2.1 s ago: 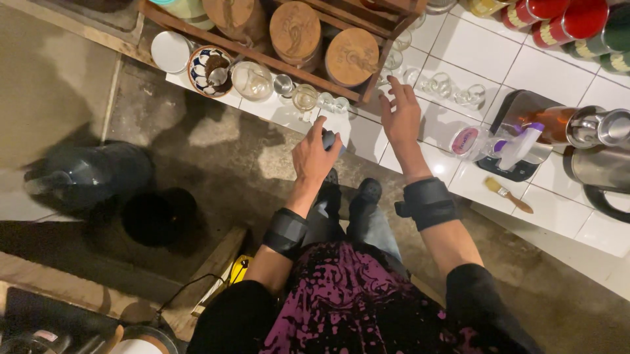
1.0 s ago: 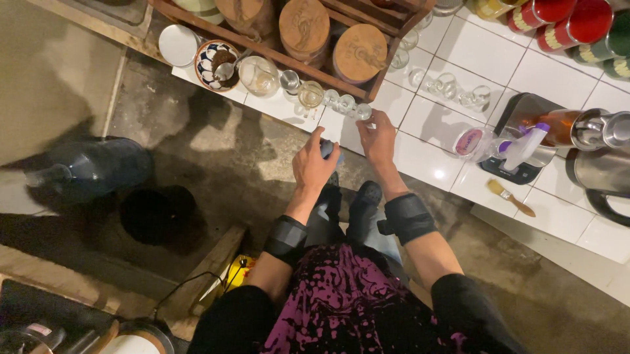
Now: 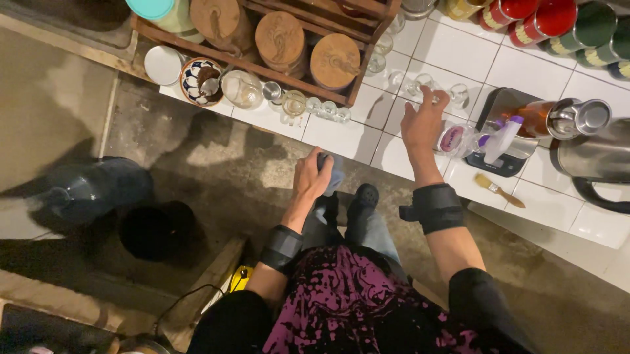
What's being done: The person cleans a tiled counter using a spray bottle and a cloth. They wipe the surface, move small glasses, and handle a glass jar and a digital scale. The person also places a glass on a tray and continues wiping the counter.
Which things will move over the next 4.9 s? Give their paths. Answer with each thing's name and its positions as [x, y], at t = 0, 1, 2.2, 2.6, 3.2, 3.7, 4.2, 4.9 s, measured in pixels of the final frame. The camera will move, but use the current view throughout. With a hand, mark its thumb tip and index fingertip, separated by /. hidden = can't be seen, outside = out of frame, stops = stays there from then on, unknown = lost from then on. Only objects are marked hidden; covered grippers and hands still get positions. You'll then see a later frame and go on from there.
blue-grey cloth: [331, 172] [423, 186] [466, 177] [463, 203] [456, 200] [416, 170] [350, 153] [322, 147]
small clear stemmed glass: [419, 86] hidden hidden hidden hidden hidden [393, 113] [367, 85]
left hand: [331, 156]/[327, 151] [440, 214]/[427, 149] [462, 188]/[468, 155] [486, 221]/[479, 187] [476, 193]/[465, 157] [412, 140]/[398, 147] [339, 126]/[336, 132] [308, 126]/[309, 130]
right hand: [409, 106]/[423, 88] [439, 177]/[435, 170] [471, 177]/[461, 176] [481, 195]/[467, 199] [479, 166]/[465, 180] [431, 151]/[428, 154] [402, 115]/[403, 115] [368, 95]/[368, 95]

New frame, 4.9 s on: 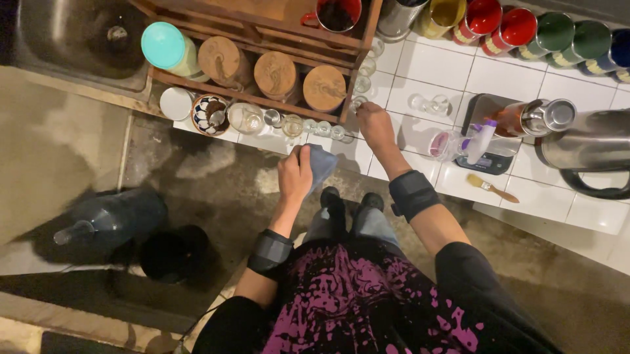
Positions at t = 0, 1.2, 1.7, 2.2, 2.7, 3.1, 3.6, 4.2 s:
blue-grey cloth: [321, 164] [326, 166] [328, 167] [338, 162] [393, 174] [411, 183] [426, 207] [442, 210]
small clear stemmed glass: [433, 104] [433, 104] [432, 106] [393, 120] hidden hidden hidden hidden
left hand: [306, 147]/[308, 150] [311, 148]/[312, 153] [331, 159]/[323, 155] [334, 159]/[328, 140] [411, 198]/[399, 160] [427, 198]/[416, 169] [452, 211]/[449, 189] [466, 220]/[462, 189]
right hand: [359, 114]/[359, 114] [357, 115]/[363, 103] [427, 113]/[435, 105] [402, 124]/[402, 120] [402, 169]/[398, 165] [421, 180]/[418, 174] [454, 195]/[445, 194] [461, 197]/[451, 198]

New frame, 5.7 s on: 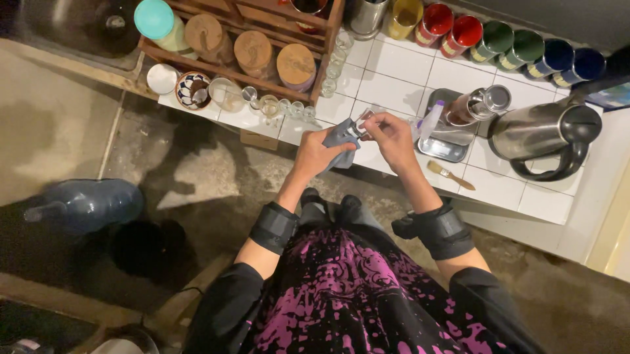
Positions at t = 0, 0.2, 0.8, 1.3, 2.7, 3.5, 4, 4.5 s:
blue-grey cloth: [341, 141] [324, 133] [284, 134] [281, 131] [331, 137] [361, 152] [399, 168] [406, 179]
small clear stemmed glass: [360, 125] [356, 120] [328, 107] [328, 106] [325, 101] stops
clear spray bottle with purple and white trigger: [426, 123] [426, 123] [426, 123] [426, 123] [426, 123] [426, 125] [487, 164] [506, 166]
left hand: [353, 147]/[347, 130] [337, 137]/[330, 124] [295, 135]/[288, 124] [291, 134]/[285, 122] [342, 143]/[334, 127] [372, 157]/[365, 140] [411, 174]/[405, 159] [417, 186]/[411, 169]
right hand: [368, 123]/[366, 124] [360, 121]/[370, 103] [326, 114]/[336, 97] [322, 114]/[332, 98] [359, 132]/[359, 146] [414, 128]/[427, 121] [481, 164]/[500, 159] [502, 167]/[524, 160]

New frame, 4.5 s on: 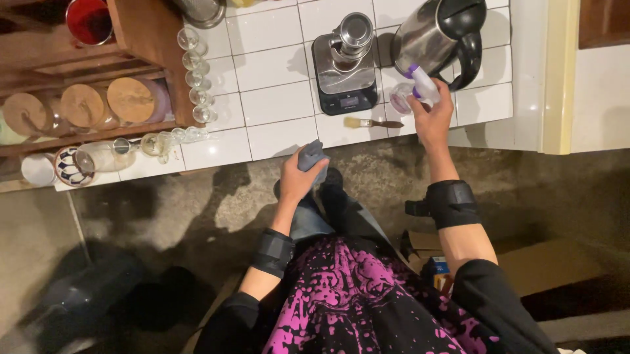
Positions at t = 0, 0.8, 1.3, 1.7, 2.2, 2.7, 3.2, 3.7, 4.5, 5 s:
blue-grey cloth: [313, 158] [328, 162] [315, 150] [295, 131] [291, 79] [292, 31] [272, 129] [289, 112] [276, 29] [249, 71]
left hand: [325, 161]/[314, 144] [323, 156]/[324, 148] [288, 146]/[291, 144] [251, 149]/[250, 149] [242, 126]/[240, 129] [243, 126]/[241, 129] [236, 126]/[235, 129] stops
right hand: [409, 97]/[427, 79] [367, 147]/[368, 140] [317, 155]/[316, 141] [281, 156]/[292, 116] [275, 98]/[291, 59] [278, 50]/[286, 16] [278, 152]/[258, 128] [275, 147]/[285, 110] [263, 53]/[264, 20] [245, 99]/[234, 71]

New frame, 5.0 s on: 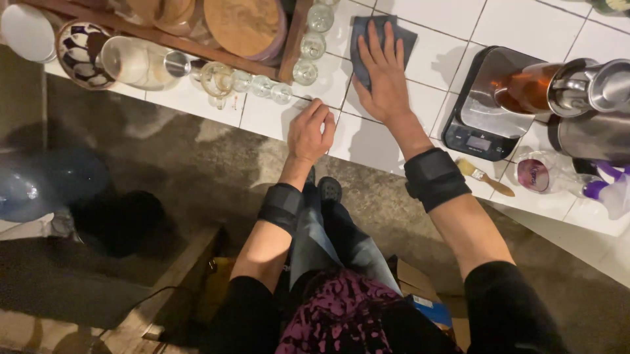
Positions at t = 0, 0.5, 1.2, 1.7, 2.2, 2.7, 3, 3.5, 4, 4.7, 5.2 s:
blue-grey cloth: [381, 47] [337, 170] [348, 122] [340, 177] [415, 104] [464, 7] outside [371, 71] [311, 175] [358, 167] [374, 160]
left hand: [330, 114]/[328, 115] [288, 150]/[299, 157] [264, 171]/[279, 177] [262, 169]/[276, 175] [333, 118]/[331, 117] [333, 101]/[327, 100] [332, 102]/[327, 104] [326, 105]/[325, 109] [288, 173]/[283, 160] [329, 185]/[321, 167] [350, 151]/[340, 135]
right hand: [353, 80]/[361, 37] [344, 185]/[329, 164] [336, 149]/[339, 112] [349, 194]/[341, 171] [369, 120]/[420, 90] [434, 24]/outside [432, 23]/outside [353, 92]/[358, 59] [319, 186]/[310, 165] [362, 184]/[363, 157] [387, 161]/[399, 138]

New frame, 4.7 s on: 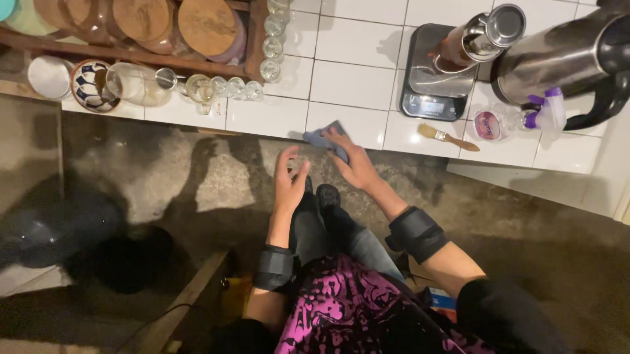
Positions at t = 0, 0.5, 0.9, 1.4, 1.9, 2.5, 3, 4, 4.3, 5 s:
blue-grey cloth: [328, 140] [341, 132] [354, 106] [359, 98] stops
glass jar of tea with steel lid: [477, 40] [477, 40] [477, 40] [477, 40] [481, 44] [474, 50] [469, 47] [468, 47] [465, 45] [478, 38]
left hand: [308, 162]/[298, 149] [322, 131]/[311, 119] [334, 110]/[318, 84] [412, 72]/[410, 53] [488, 32]/[496, 4] [479, 34]/[476, 29] [472, 34]/[461, 39] [470, 37]/[459, 46] [464, 37]/[456, 48] [469, 29]/[465, 45]
right hand: [336, 156]/[332, 132] [353, 132]/[360, 111] [382, 117]/[388, 109] [448, 106]/[456, 100] [454, 71]/[520, 38] [457, 64]/[509, 29] [454, 68]/[510, 29] [458, 64]/[508, 29] [454, 69]/[500, 34] [465, 61]/[497, 36]

